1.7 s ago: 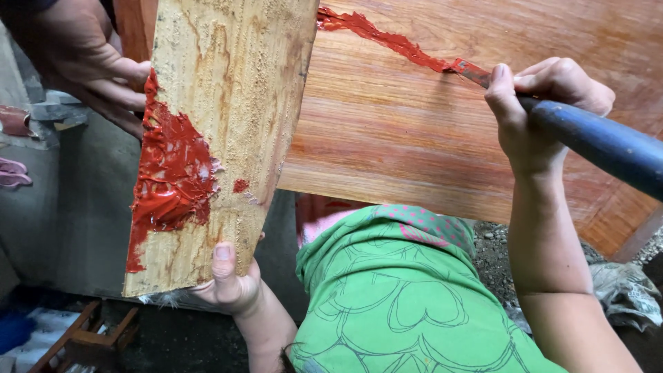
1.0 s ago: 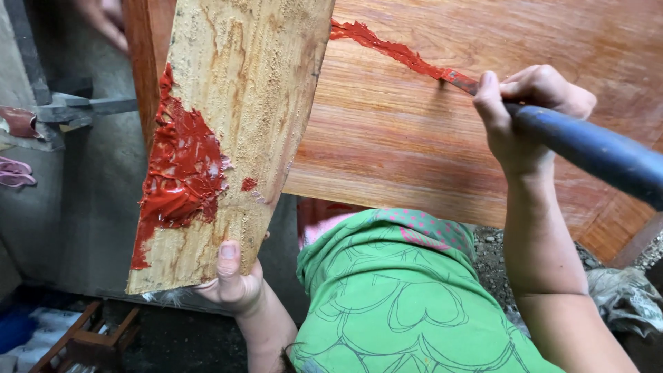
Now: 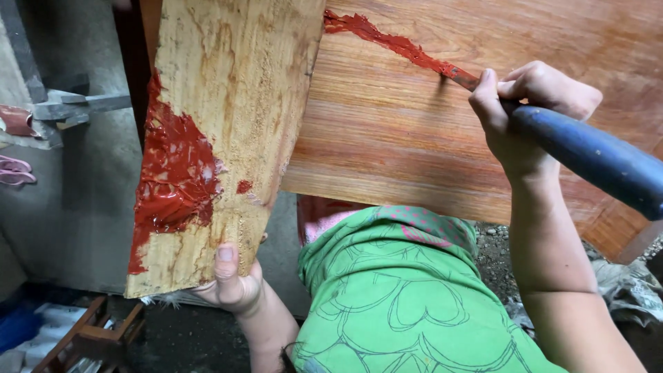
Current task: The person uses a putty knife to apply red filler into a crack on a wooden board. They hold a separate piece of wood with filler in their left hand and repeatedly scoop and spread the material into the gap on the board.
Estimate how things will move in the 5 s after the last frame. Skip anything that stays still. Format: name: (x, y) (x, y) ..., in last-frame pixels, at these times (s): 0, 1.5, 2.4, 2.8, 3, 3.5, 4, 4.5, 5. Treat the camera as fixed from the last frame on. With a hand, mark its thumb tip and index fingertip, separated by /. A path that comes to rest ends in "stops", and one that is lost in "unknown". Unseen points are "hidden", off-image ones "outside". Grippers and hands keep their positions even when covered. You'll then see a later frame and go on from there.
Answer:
blue-handled putty knife: (555, 131) (563, 101) (561, 113) (567, 99) (548, 106) (553, 89) (564, 108) (596, 124) (570, 166)
pale wood scrap with red filler: (226, 140) (225, 142) (221, 145) (222, 141) (221, 141) (220, 141) (226, 135) (278, 122) (336, 115)
left hand: (229, 252)/(151, 243) (224, 252)/(158, 243) (224, 254)/(151, 245) (225, 252)/(147, 243) (223, 252)/(151, 246) (222, 252)/(149, 244) (228, 247)/(153, 236) (257, 235)/(192, 218) (299, 223)/(261, 199)
right hand: (489, 69)/(503, 106) (496, 56)/(509, 86) (487, 71)/(508, 103) (497, 58)/(516, 89) (464, 59)/(487, 92) (472, 48)/(494, 81) (485, 68)/(508, 101) (562, 75)/(585, 114) (543, 118)/(563, 152)

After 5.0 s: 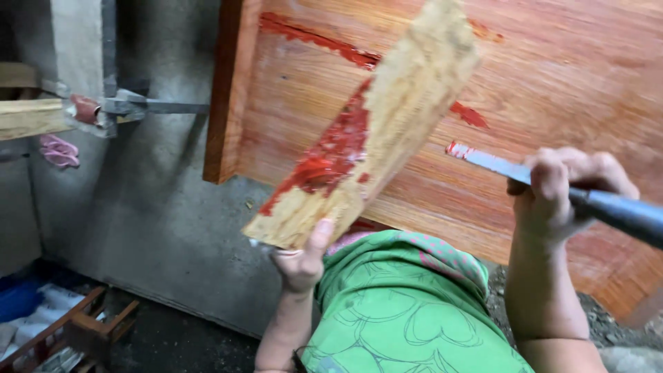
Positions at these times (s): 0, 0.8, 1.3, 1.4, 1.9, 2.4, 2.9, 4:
blue-handled putty knife: (575, 197) (523, 243) (629, 184) (611, 188) (531, 204) (487, 205) (506, 215) (553, 217)
pale wood scrap with red filler: (373, 135) (392, 150) (229, 112) (182, 105) (138, 144) (147, 94) (152, 40) (165, 33)
left hand: (327, 224)/(297, 198) (362, 235)/(354, 237) (243, 206)/(198, 213) (210, 192)/(174, 197) (155, 172)/(144, 157) (166, 135)/(159, 115) (167, 97)/(164, 80) (179, 98)/(172, 81)
right hand: (553, 153)/(569, 185) (481, 179)/(497, 225) (602, 133)/(607, 170) (576, 136)/(574, 167) (514, 145)/(513, 173) (504, 147)/(495, 184) (520, 153)/(500, 192) (540, 151)/(536, 190)

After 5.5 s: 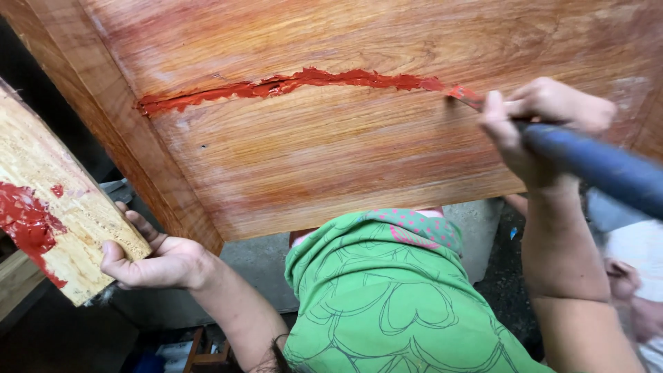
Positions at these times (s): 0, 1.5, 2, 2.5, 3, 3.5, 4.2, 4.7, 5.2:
blue-handled putty knife: (559, 145) (536, 149) (540, 137) (556, 185) (479, 214) (461, 209) (472, 204) (492, 199) (504, 201)
pale wood scrap with red filler: (47, 197) (54, 196) (54, 196) (55, 196) (46, 194) (48, 184) (45, 183) (47, 180) (52, 177)
left hand: (107, 249)/(95, 229) (114, 271)/(109, 238) unknown
right hand: (499, 86)/(509, 119) (503, 116)/(514, 120) (516, 109)/(513, 113) (504, 138)/(519, 145) (456, 154)/(462, 173) (448, 153)/(450, 169) (448, 146)/(450, 159) (463, 140)/(465, 154) (472, 142)/(473, 156)

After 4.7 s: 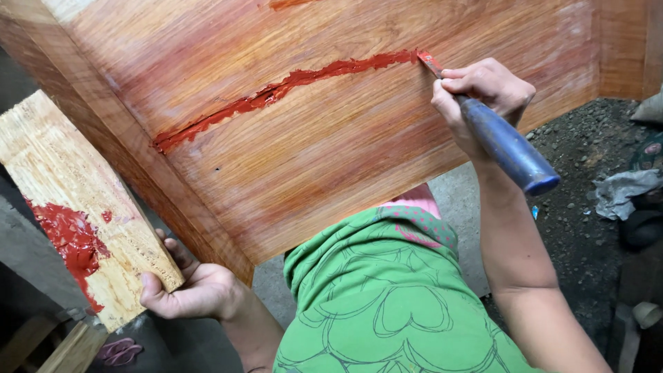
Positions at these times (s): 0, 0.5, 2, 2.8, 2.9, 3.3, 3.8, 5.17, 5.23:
blue-handled putty knife: (482, 120) (493, 118) (507, 91) (545, 65) (555, 57) (535, 48) (561, 39) (528, 154) (536, 148)
pale wood scrap with red filler: (83, 209) (86, 207) (82, 213) (105, 238) (107, 242) (121, 248) (121, 253) hidden hidden
left hand: (144, 281)/(142, 253) (147, 279)/(143, 252) (144, 279)/(140, 253) (145, 290)/(131, 262) (146, 291)/(132, 262) (147, 293)/(132, 268) (148, 294)/(129, 269) unknown
right hand: (438, 79)/(443, 88) (446, 79)/(451, 88) (442, 82)/(448, 79) (462, 75)/(478, 69) (463, 72)/(479, 67) (452, 67)/(467, 63) (468, 54)/(486, 54) (500, 106)/(497, 103) (504, 108)/(504, 101)

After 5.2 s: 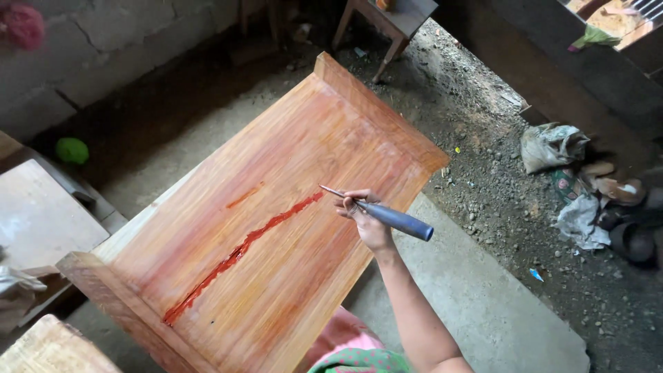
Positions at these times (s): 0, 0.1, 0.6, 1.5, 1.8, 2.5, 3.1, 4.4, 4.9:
blue-handled putty knife: (376, 211) (380, 207) (376, 214) (389, 317) (368, 206) (334, 181) (331, 182) (321, 187) (296, 198)
pale wood scrap with red filler: hidden hidden hidden outside outside outside (32, 152) (47, 163) (45, 160)
right hand: (345, 198)/(346, 197) (349, 197)/(351, 195) (338, 203)/(341, 199) (347, 287)/(355, 287) (326, 209)/(332, 213) (311, 178)/(311, 181) (308, 180)/(307, 183) (300, 180)/(300, 184) (274, 189)/(275, 193)

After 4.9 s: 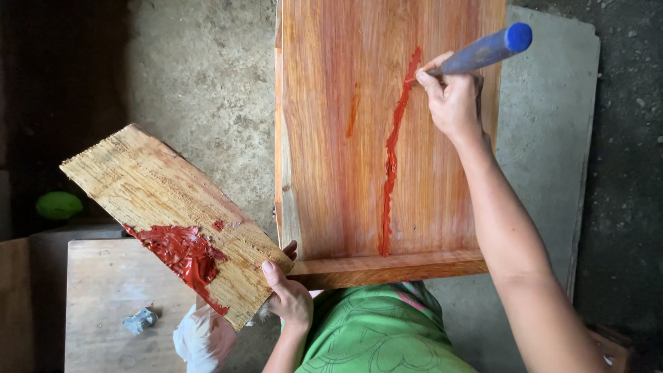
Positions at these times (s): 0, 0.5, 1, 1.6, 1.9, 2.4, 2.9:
blue-handled putty knife: (464, 60) (470, 52) (456, 89) (456, 120) (447, 124) (443, 157) (441, 143)
left hand: (266, 264)/(284, 251) (267, 265)/(286, 252) (266, 265)/(271, 249) (267, 266)/(282, 250) (265, 265)/(261, 251) (268, 261)/(281, 256) (269, 262)/(277, 255)
right hand: (420, 70)/(425, 73) (423, 63)/(427, 67) (410, 96)/(417, 98) (404, 126)/(407, 123) (401, 127)/(406, 125) (394, 157)/(398, 157) (394, 145)/(400, 144)

